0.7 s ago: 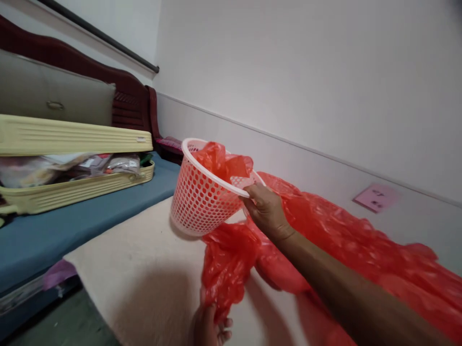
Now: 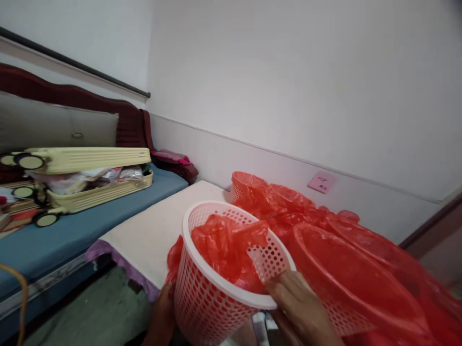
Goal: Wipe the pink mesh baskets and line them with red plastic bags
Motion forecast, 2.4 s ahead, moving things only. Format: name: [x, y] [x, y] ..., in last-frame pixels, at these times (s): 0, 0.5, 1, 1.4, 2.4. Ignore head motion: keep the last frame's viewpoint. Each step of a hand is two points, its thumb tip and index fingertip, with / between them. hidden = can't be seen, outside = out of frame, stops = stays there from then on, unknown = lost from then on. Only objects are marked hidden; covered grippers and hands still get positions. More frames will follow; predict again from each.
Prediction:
pink mesh basket: [227, 274] [231, 277] [235, 278] stops
filled red plastic bag: [227, 250] [229, 275] [232, 260] [235, 260] [235, 251]
right hand: [273, 296]/[266, 298] [266, 319]/[260, 324] [267, 309]/[257, 302] [266, 305]/[254, 284] [261, 221]/[258, 220]

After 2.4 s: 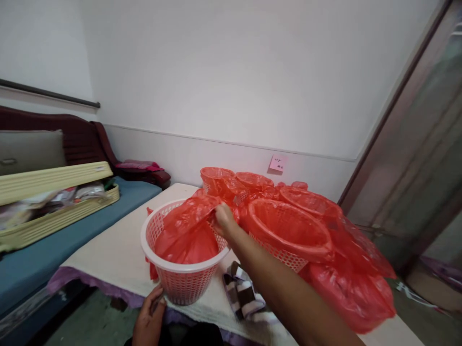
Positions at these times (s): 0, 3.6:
pink mesh basket: [186, 255] [190, 236]
left hand: [165, 298]/[163, 288] [166, 222]/[164, 217]

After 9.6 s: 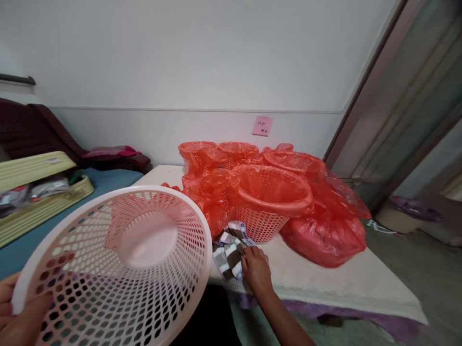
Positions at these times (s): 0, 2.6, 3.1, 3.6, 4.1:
pink mesh basket: hidden hidden [143, 272] [153, 274] [153, 274]
striped cleaning cloth: [234, 251] [230, 263] [245, 276] [241, 208] [74, 283]
right hand: [245, 256]/[242, 253] [232, 244]/[231, 242] [243, 256]/[239, 260] [233, 203]/[246, 193] [120, 269]/[90, 241]

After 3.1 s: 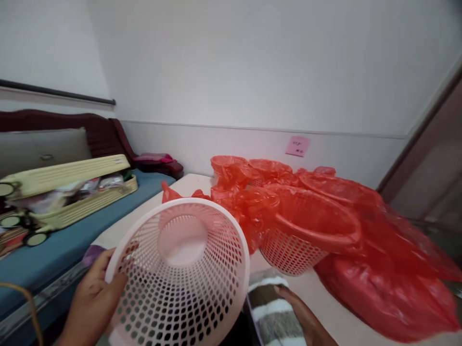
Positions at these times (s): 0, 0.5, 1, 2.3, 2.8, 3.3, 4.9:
pink mesh basket: [180, 271] [192, 275] [196, 275] [175, 275] [168, 254] [183, 259] [178, 247]
striped cleaning cloth: [274, 309] [286, 233] [153, 262] [236, 239] [230, 277] [248, 267] hidden
left hand: [135, 264]/[133, 246] [142, 275]/[146, 247] [158, 288]/[161, 252] [127, 306]/[131, 288] [135, 306]/[135, 290] [153, 300]/[152, 285] [156, 294]/[155, 281]
right hand: [273, 285]/[268, 288] [282, 226]/[292, 218] [173, 263]/[158, 232] [226, 238]/[236, 221] [233, 258]/[242, 242] [241, 251]/[254, 236] unknown

